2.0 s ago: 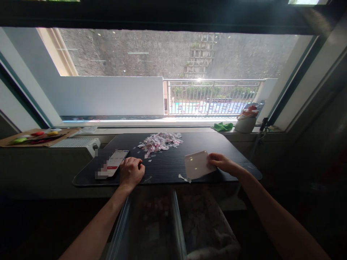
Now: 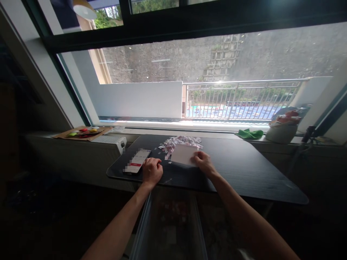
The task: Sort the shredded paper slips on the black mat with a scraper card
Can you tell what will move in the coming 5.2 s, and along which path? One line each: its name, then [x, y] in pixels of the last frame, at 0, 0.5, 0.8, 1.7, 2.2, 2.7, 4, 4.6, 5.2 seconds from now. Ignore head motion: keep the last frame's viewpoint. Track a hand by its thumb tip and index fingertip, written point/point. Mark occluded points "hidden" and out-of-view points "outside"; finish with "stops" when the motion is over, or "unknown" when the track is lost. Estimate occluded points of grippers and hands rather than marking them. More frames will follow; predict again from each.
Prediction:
translucent white scraper card: [184, 155] [177, 158] [210, 167] [235, 176] [238, 176] [208, 158] [184, 158] [181, 160] [225, 161]
white paper slip: hidden hidden hidden hidden hidden hidden [166, 167] [170, 172] [208, 170]
right hand: [194, 157]/[193, 155] [189, 159]/[186, 156] [220, 166]/[216, 165] [248, 176]/[244, 174] [254, 178]/[249, 175] [220, 161]/[217, 158] [195, 159]/[193, 155] [193, 159]/[190, 155] [238, 162]/[234, 158]

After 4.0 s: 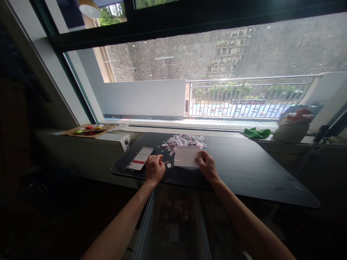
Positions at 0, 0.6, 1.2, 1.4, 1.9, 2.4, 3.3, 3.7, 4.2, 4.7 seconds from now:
translucent white scraper card: [187, 157] [184, 158] [230, 161] [231, 162] [226, 170] [234, 168] [235, 174] [220, 176] [190, 151] hidden
white paper slip: [169, 165] [173, 170] [211, 169] [211, 169] [213, 175] [216, 180] [218, 187] hidden hidden hidden
right hand: [199, 158]/[196, 153] [196, 158]/[193, 154] [243, 162]/[239, 158] [246, 164]/[242, 159] [243, 172]/[240, 167] [250, 170]/[245, 166] [250, 175]/[243, 171] [236, 177]/[232, 175] [200, 154]/[199, 152] unknown

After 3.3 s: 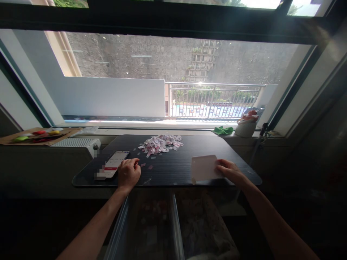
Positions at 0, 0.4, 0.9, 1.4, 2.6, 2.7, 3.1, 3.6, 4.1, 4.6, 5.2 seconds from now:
translucent white scraper card: [206, 168] [194, 171] [168, 151] hidden [160, 165] [159, 165] [159, 166] [180, 147] [175, 145] [177, 150] [184, 148]
right hand: [217, 166]/[212, 164] [207, 170]/[204, 168] [177, 152]/[176, 151] unknown

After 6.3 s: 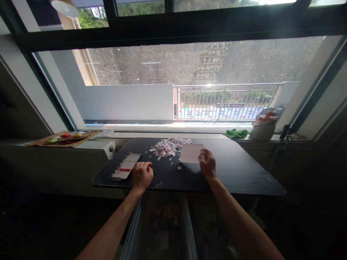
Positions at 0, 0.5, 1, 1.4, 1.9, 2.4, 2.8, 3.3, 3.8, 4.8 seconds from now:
translucent white scraper card: [192, 154] [191, 161] [193, 160] [193, 158] [200, 152] [199, 152] [200, 156] [207, 160] [211, 173] [217, 174]
white paper slip: [179, 168] [179, 168] [180, 175] [184, 173] [188, 171] [188, 171] [188, 171] [188, 171] [200, 189] [203, 194]
white paper slip: hidden hidden hidden hidden [181, 161] [181, 161] [189, 169] [196, 171] [199, 187] [203, 192]
right hand: [202, 154]/[200, 150] [205, 156]/[201, 152] [204, 156]/[202, 152] [204, 154]/[201, 151] [210, 151]/[207, 149] [209, 150]/[207, 148] [211, 154]/[209, 153] [218, 161]/[215, 160] [222, 172]/[219, 172] [227, 174]/[226, 174]

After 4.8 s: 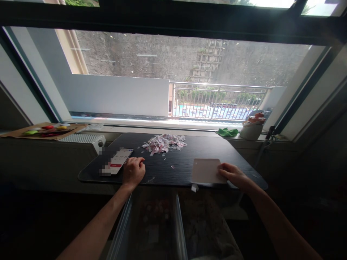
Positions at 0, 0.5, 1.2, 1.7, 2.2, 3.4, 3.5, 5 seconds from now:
translucent white scraper card: [208, 170] [192, 160] [173, 150] [173, 147] [172, 149] [181, 152] [177, 155] [173, 170]
right hand: [217, 170]/[216, 170] [203, 162]/[201, 160] [183, 150]/[182, 149] [180, 149]/[179, 148] [181, 151]/[180, 149] [191, 154]/[190, 153] [187, 157]/[186, 156] [184, 170]/[182, 170]

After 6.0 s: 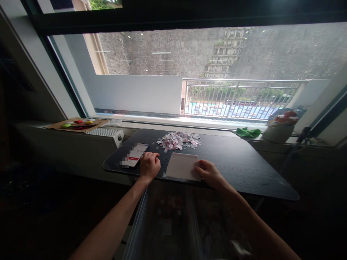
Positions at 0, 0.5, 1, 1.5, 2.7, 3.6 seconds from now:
translucent white scraper card: [183, 167] [179, 165] [207, 142] [210, 145] [204, 151] [208, 158]
right hand: [194, 168]/[193, 167] [190, 167]/[189, 166] [214, 147]/[214, 145] [220, 147]/[217, 146] [214, 152]/[211, 150] [222, 159]/[219, 158]

